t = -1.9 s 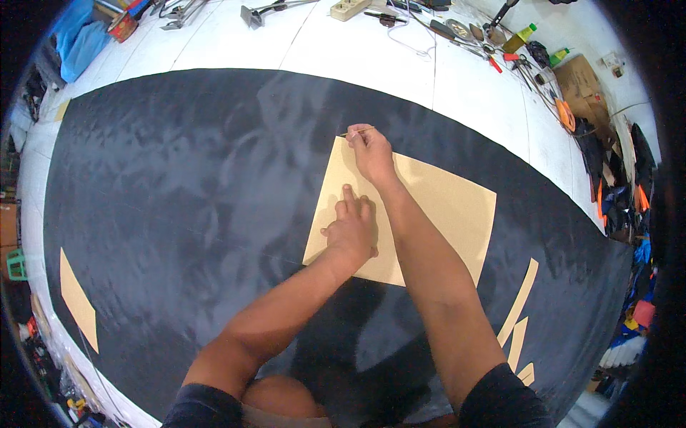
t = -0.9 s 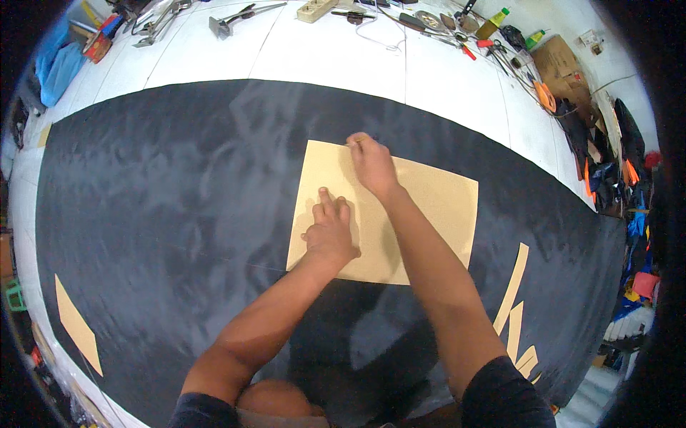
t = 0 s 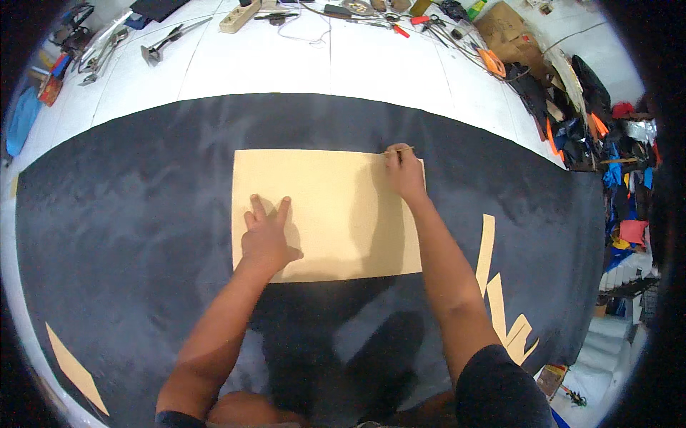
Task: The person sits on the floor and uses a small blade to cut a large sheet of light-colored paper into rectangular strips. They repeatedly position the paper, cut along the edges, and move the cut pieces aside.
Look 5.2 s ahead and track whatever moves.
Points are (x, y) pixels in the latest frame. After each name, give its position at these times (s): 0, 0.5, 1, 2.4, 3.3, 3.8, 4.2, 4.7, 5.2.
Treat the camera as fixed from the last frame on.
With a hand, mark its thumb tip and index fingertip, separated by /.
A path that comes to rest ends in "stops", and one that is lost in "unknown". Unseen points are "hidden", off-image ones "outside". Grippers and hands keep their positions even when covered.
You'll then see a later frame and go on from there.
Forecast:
thin pen-like blade tool: (400, 150) (439, 157) (436, 157) (423, 168) (423, 236) (426, 260) (426, 231) hidden hidden
left hand: (298, 258)/(286, 197) (297, 259)/(286, 198) (289, 254)/(297, 195) (340, 243)/(363, 196) (333, 238)/(360, 194) (334, 237)/(359, 194) (334, 238)/(360, 194) (336, 240)/(361, 196) (311, 248)/(318, 202)
right hand: (391, 149)/(391, 148) (429, 153)/(427, 156) (430, 156)/(429, 157) (427, 172)/(422, 168) (425, 249)/(423, 241) (428, 272)/(427, 264) (428, 238)/(426, 233) (429, 180)/(425, 174) (490, 276)/(487, 266)

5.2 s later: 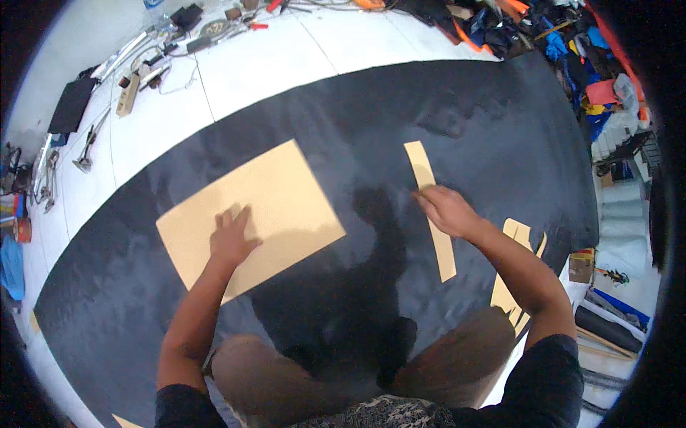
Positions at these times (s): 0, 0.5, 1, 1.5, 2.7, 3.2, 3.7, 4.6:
large rectangular tan paper sheet: (253, 218) (157, 296) stops
long tan paper strip: (433, 209) (429, 206) (285, 135) (228, 159) (233, 156) (239, 156) (239, 155) (229, 160)
left hand: (258, 245)/(246, 206) (165, 311)/(142, 297) (198, 229)/(186, 217) (214, 177)/(196, 173) (206, 185)/(187, 179) unknown
right hand: (422, 201)/(416, 193) (429, 229)/(439, 226) (299, 153)/(302, 136) (254, 177)/(249, 155) (289, 176)/(291, 148) (287, 173)/(293, 143) (289, 173)/(296, 141) (299, 158)/(302, 136)

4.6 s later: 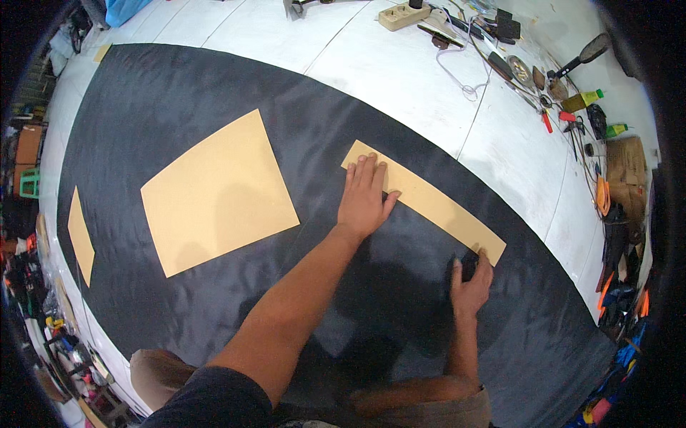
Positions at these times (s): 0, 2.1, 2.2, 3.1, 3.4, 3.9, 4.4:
thin pen-like blade tool: hidden (430, 182) (436, 185) (481, 220) (470, 258) (473, 250) (476, 250)
left hand: (398, 192)/(382, 162) (390, 192)/(377, 163) (391, 192)/(377, 162) (380, 188)/(372, 159) (379, 187)/(372, 158) (401, 189)/(400, 165) (462, 255)/(473, 237)
right hand: (460, 263)/(480, 252) (431, 185)/(430, 182) (437, 190)/(437, 187) (478, 230)/(477, 225) (455, 261)/(462, 252) (453, 261)/(462, 252) (467, 265)/(471, 252)

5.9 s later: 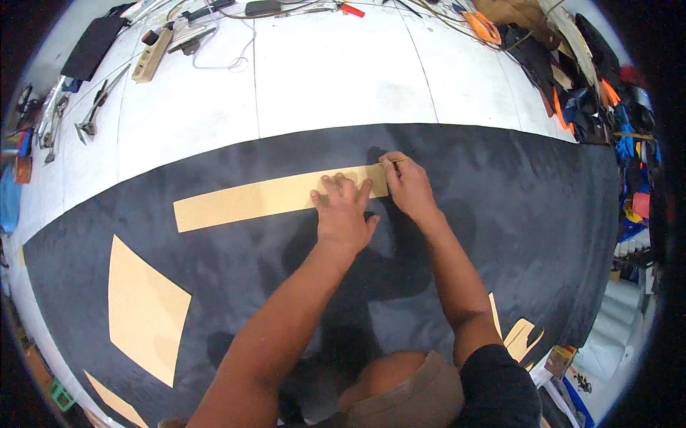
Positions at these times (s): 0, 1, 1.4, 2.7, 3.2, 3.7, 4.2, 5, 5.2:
large rectangular tan paper sheet: (146, 310) (146, 310) (146, 310) (146, 310) (146, 310) (146, 310) (146, 310) (148, 303) (144, 291)
long tan paper strip: (279, 195) (279, 195) (279, 195) (279, 195) (279, 195) (279, 195) (286, 289) (412, 276) (430, 290)
thin pen-like blade tool: (390, 162) (399, 165) (392, 186) (370, 165) (366, 203) (361, 239) (357, 271) hidden hidden
left hand: (373, 218)/(365, 181) (371, 215)/(369, 178) (370, 217)/(369, 178) (376, 224)/(361, 181) (380, 227)/(363, 187) (385, 219)/(367, 183) (347, 309)/(339, 280) (185, 346)/(155, 315) (171, 338)/(157, 317)
right hand: (382, 162)/(380, 160) (395, 166)/(393, 162) (393, 188)/(392, 181) (365, 171)/(361, 164) (311, 181)/(305, 174) (284, 178)/(279, 176) (351, 279)/(350, 266) (398, 329)/(425, 322) (412, 338)/(428, 334)

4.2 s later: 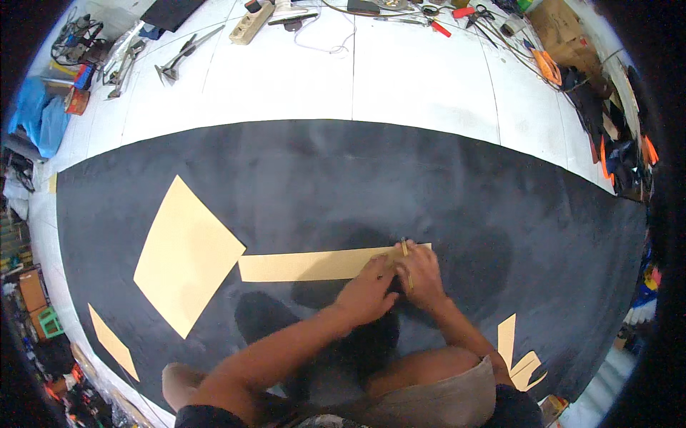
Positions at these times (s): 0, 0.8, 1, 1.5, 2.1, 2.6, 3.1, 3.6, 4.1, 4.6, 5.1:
large rectangular tan paper sheet: (185, 257) (184, 252) (184, 239) (197, 232) (220, 269) (277, 242) (395, 229) (430, 212) (360, 223) (244, 308) (371, 425)
long tan paper strip: (336, 264) (449, 281) (462, 299) (495, 383) (490, 375) (532, 357) (493, 410) (518, 406) (497, 410) (499, 423) outside
thin pen-like blade tool: (406, 260) hidden hidden hidden hidden hidden hidden (505, 410) (493, 425) outside outside
left hand: (389, 293)/(390, 264) (210, 303)/(187, 266) (198, 292)/(189, 269) (228, 295)/(222, 291) (316, 273)/(310, 259) (365, 301)/(355, 285) (425, 292)/(415, 277) (441, 289)/(432, 273) (395, 310)/(384, 291) outside/(176, 408) outside
right hand: (400, 266)/(401, 254) (424, 328)/(449, 327) (434, 340)/(449, 339) (478, 406)/(484, 407) (464, 401)/(467, 400) (509, 377)/(509, 378) (471, 427)/(469, 427) (507, 410)/(506, 412) (483, 415)/(481, 415) outside outside

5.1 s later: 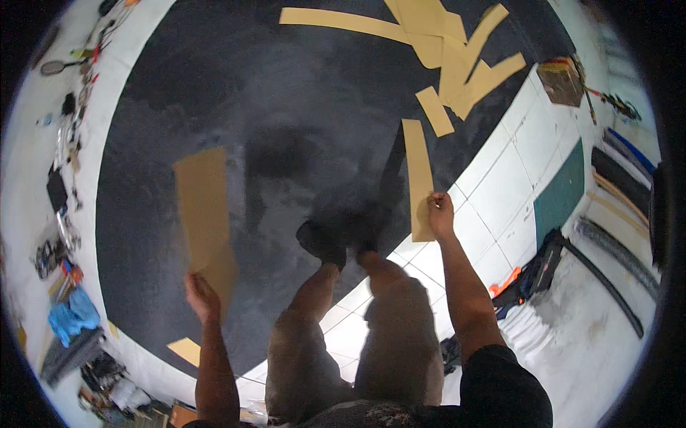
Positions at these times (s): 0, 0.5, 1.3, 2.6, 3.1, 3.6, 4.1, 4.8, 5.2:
large rectangular tan paper sheet: (206, 223) (282, 226) (335, 208) (335, 208) (335, 208) (337, 204) (373, 230) stops
long tan paper strip: (420, 180) (430, 216) (472, 263) (349, 153) (360, 124) (379, 125) stops
thin pen-like blade tool: (437, 203) (449, 225) (486, 252) (379, 140) (396, 116) (372, 175) (408, 193) (413, 184) (424, 174)
left hand: (194, 278)/(191, 271) (285, 297)/(278, 285) (442, 342)/(436, 337) (444, 302)/(428, 291) (402, 330)/(383, 322) (351, 283)/(341, 281) (349, 262)/(334, 256) (350, 255)/(335, 245) (354, 261)/(335, 248)
right hand: (428, 197)/(430, 197) (441, 221)/(442, 219) (483, 253)/(482, 251) (385, 147)/(378, 140) (399, 123)/(397, 113) (377, 181)/(368, 176) (417, 198)/(407, 194) (419, 186)/(412, 183) (421, 176)/(423, 169)

